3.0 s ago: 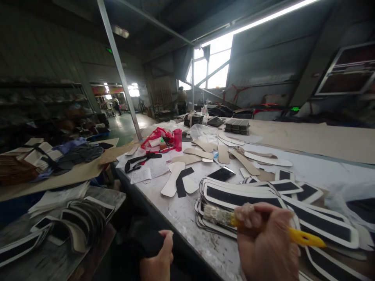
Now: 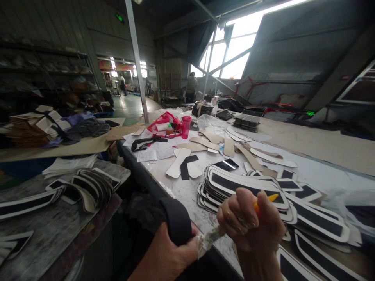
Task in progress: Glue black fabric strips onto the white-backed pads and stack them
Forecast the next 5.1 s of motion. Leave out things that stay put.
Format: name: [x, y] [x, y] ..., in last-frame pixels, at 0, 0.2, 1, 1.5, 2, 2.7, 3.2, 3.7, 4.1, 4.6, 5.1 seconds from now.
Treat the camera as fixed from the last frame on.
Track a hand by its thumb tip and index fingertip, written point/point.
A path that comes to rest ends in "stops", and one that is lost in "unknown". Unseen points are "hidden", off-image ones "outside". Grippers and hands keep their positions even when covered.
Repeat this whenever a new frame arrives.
yellow-handled glue brush: [236, 221] [233, 220] [197, 239] [189, 205] [111, 252] outside outside outside outside outside outside
bunch of black fabric strips: [176, 219] [174, 216] [156, 221] [115, 237] outside outside hidden hidden outside hidden hidden
left hand: [203, 238]/[199, 239] [188, 223]/[184, 220] [175, 222]/[173, 242] [139, 234]/[145, 238] [86, 276]/outside outside unknown
right hand: [261, 193]/[256, 222] [256, 195]/[253, 224] [181, 229]/[177, 232] [176, 202]/[182, 214] [95, 262]/[106, 254] outside outside outside outside outside unknown

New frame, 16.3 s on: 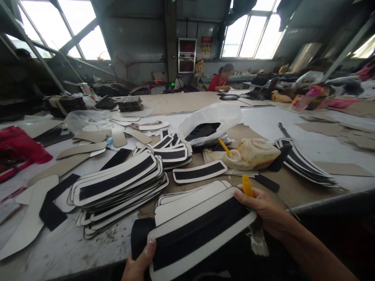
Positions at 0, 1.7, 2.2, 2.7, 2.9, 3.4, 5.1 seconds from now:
yellow-handled glue brush: [253, 212] [257, 198] [224, 188] [215, 212] [211, 212] [212, 207] outside
bunch of black fabric strips: [141, 236] hidden [155, 203] [162, 208] [164, 211] [160, 209] [158, 204]
white pad with black strip: [199, 232] [199, 210] [209, 230] [194, 230] [196, 235] [191, 232] outside
right hand: [234, 192]/[234, 196] [236, 182]/[238, 190] [212, 192]/[218, 199] [203, 204]/[192, 200] [201, 206]/[192, 205] [200, 206]/[190, 206] [205, 275]/[179, 267]

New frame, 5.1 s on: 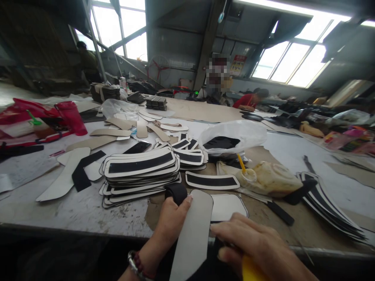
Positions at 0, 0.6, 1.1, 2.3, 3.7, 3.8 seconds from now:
yellow-handled glue brush: [252, 267] [218, 206] [217, 207] [218, 202] [236, 200] [236, 200]
bunch of black fabric strips: [176, 194] [177, 197] [176, 197] [178, 200] [188, 198] [185, 195]
white pad with black strip: [208, 267] [200, 250] [202, 245] [201, 239] [210, 238] [210, 238]
left hand: [194, 195]/[189, 206] [198, 199]/[200, 203] [195, 202]/[197, 206] [201, 211]/[194, 207] [210, 204]/[208, 206] [202, 200]/[203, 206]
right hand: [227, 252]/[215, 232] [205, 206]/[198, 199] [204, 207]/[196, 201] [208, 207]/[204, 199] [219, 203]/[229, 213] [220, 201]/[230, 211]

